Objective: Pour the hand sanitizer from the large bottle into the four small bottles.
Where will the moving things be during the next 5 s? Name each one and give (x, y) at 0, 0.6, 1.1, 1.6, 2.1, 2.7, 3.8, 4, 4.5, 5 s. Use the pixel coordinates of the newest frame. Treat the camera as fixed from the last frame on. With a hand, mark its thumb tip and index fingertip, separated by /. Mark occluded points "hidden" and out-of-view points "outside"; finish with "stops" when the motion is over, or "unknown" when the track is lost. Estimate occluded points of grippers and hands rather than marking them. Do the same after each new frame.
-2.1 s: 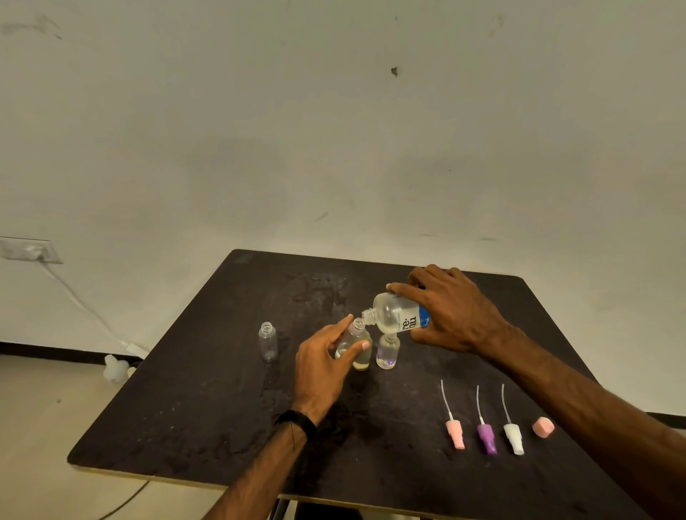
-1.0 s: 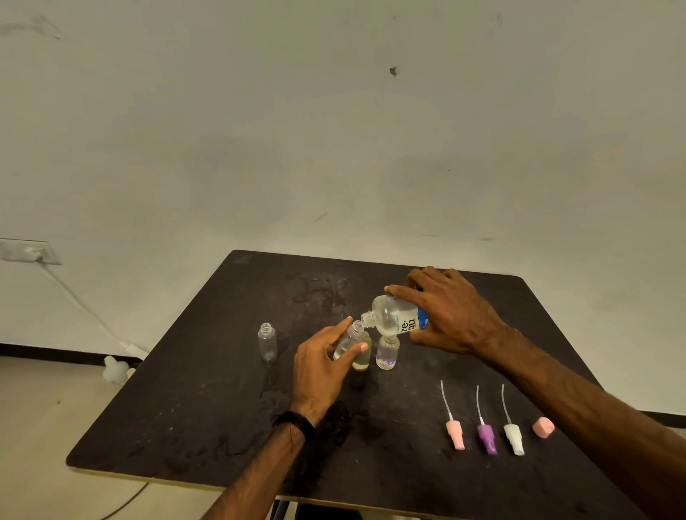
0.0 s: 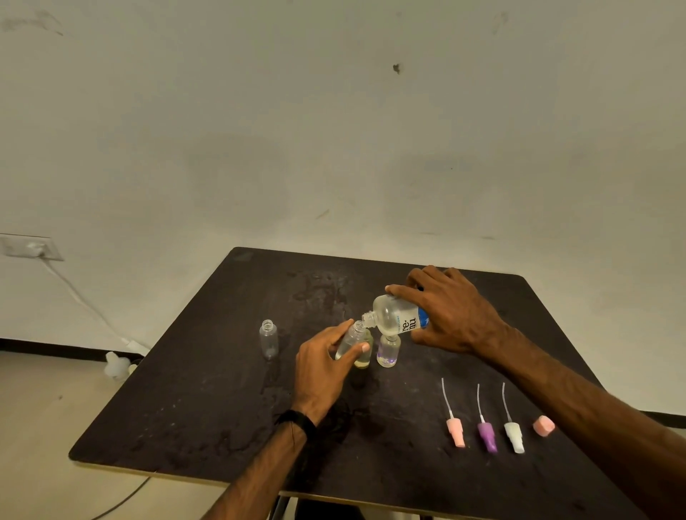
large clear sanitizer bottle with blue label: (402, 314) (403, 313) (403, 315) (398, 307) (456, 299) (463, 307) (464, 304) (464, 305) (438, 290) (410, 299)
small clear bottle: (350, 340) (351, 340) (353, 340) (352, 331) (331, 338) (336, 343) (337, 338) (337, 338) (337, 338) hidden
small clear bottle: (269, 339) (269, 339) (269, 339) (269, 339) (269, 339) (269, 339) (271, 339) (281, 324) (358, 312) (354, 324)
left hand: (365, 343)/(353, 318) (365, 344)/(356, 318) (366, 344)/(355, 318) (366, 334)/(352, 309) (340, 340)/(333, 321) (343, 350)/(332, 327) (283, 342)/(265, 325) (294, 328)/(274, 309) (374, 317)/(362, 289) (374, 328)/(367, 300)
right hand: (405, 335)/(393, 286) (406, 337)/(394, 287) (405, 337)/(395, 287) (393, 331)/(394, 283) (441, 308)/(454, 280) (449, 316)/(464, 286) (451, 313)/(464, 282) (450, 314)/(466, 281) (430, 312)/(438, 266) (410, 322)/(405, 270)

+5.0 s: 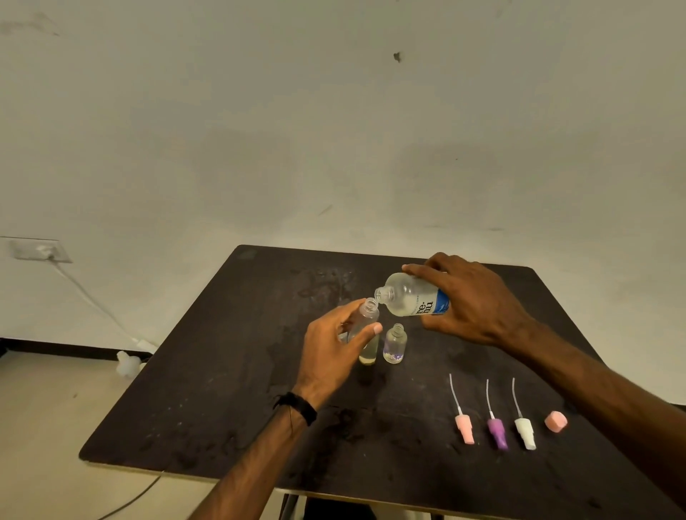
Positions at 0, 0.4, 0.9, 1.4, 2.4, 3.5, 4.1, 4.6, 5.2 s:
left hand: (379, 325)/(371, 296) (377, 329)/(366, 300) (374, 331)/(364, 302) (376, 331)/(365, 304) (376, 330)/(365, 304) (378, 330)/(367, 304) (379, 333)/(370, 307) stops

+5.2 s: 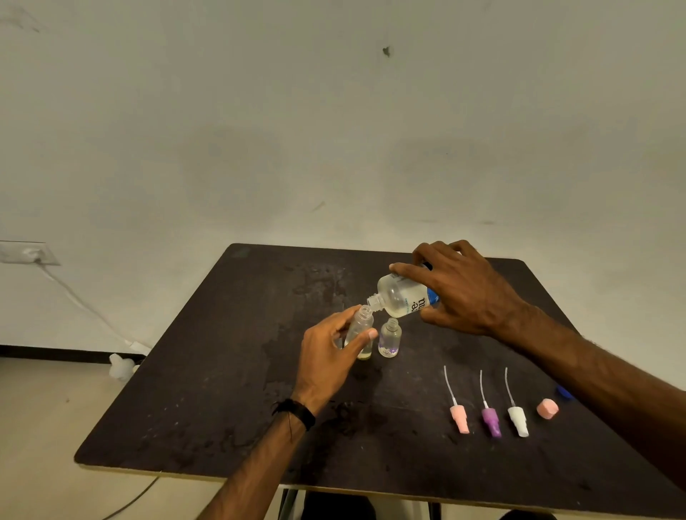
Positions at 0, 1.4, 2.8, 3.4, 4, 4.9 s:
large clear sanitizer bottle with blue label: (406, 293) (407, 293) (409, 296) (460, 293) (499, 316) (500, 313)
small clear bottle: (358, 326) (359, 326) (361, 324) (338, 317) (324, 322) (292, 330)
left hand: (374, 329)/(363, 304) (375, 330)/(365, 306) (375, 327)/(366, 302) (350, 322)/(339, 297) (336, 327)/(324, 302) (301, 334)/(292, 313)
right hand: (419, 313)/(400, 263) (420, 312)/(400, 263) (416, 317)/(403, 266) (443, 300)/(460, 278) (480, 321)/(502, 307) (446, 327)/(457, 313)

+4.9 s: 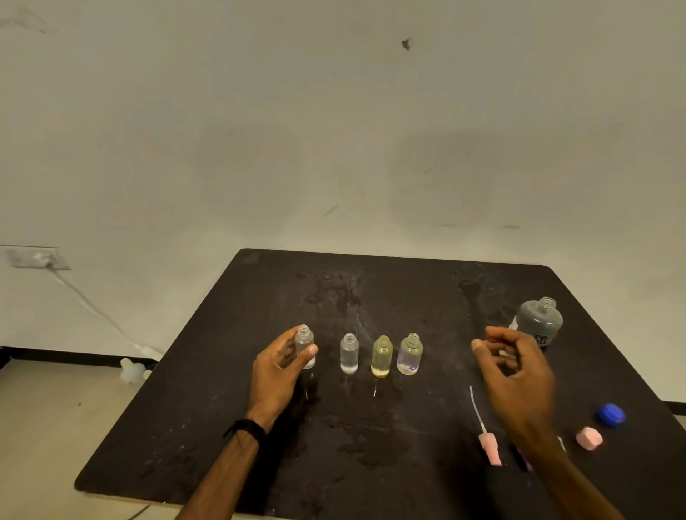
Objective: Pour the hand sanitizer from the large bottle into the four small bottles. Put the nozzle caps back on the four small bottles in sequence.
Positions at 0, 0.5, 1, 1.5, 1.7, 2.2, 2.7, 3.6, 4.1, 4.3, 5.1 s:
pink cap: (590, 437) (590, 437) (590, 437) (590, 437) (590, 437) (595, 414) (419, 326) (419, 336) (417, 336) (421, 335) (424, 339)
left hand: (315, 351)/(306, 327) (323, 355)/(315, 331) (325, 363)/(303, 329) (308, 377)/(288, 348) (332, 395)/(316, 364) (391, 403)/(371, 367) (436, 397)/(415, 373) (432, 377)/(401, 347) (423, 359)/(410, 342) (427, 361)/(418, 348) (429, 363)/(424, 348)
right hand: (477, 347)/(489, 331) (472, 366)/(480, 350) (491, 373)/(498, 357) (616, 422)/(613, 399) (603, 460)/(589, 420) (588, 423)/(582, 406) (418, 328)/(409, 316) (418, 333)/(410, 328) (415, 335)/(406, 327) (409, 340)/(420, 327) (420, 342)/(416, 332)

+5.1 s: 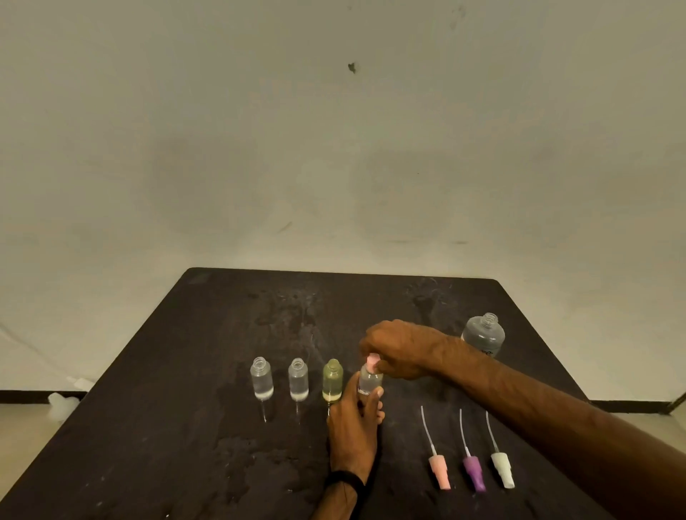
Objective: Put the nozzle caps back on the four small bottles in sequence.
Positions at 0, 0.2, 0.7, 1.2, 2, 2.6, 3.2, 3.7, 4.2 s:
white spray nozzle with tube: (502, 467) (502, 467) (502, 467) (502, 467) (500, 464) (495, 353) (352, 329) (343, 336) (332, 357)
left hand: (379, 386)/(374, 371) (380, 387)/(378, 374) (379, 386)/(376, 377) (380, 385)/(377, 379) (363, 405)/(350, 394) (348, 393)/(323, 372) (343, 385)/(332, 373) (343, 386)/(335, 376) (341, 386)/(336, 381)
right hand: (368, 365)/(365, 354) (358, 367)/(376, 348) (376, 369)/(366, 343) (367, 366)/(369, 355) (497, 478)/(505, 465) (490, 370)/(485, 343) (347, 337)/(340, 329) (339, 345)/(330, 335) (326, 358)/(321, 356)

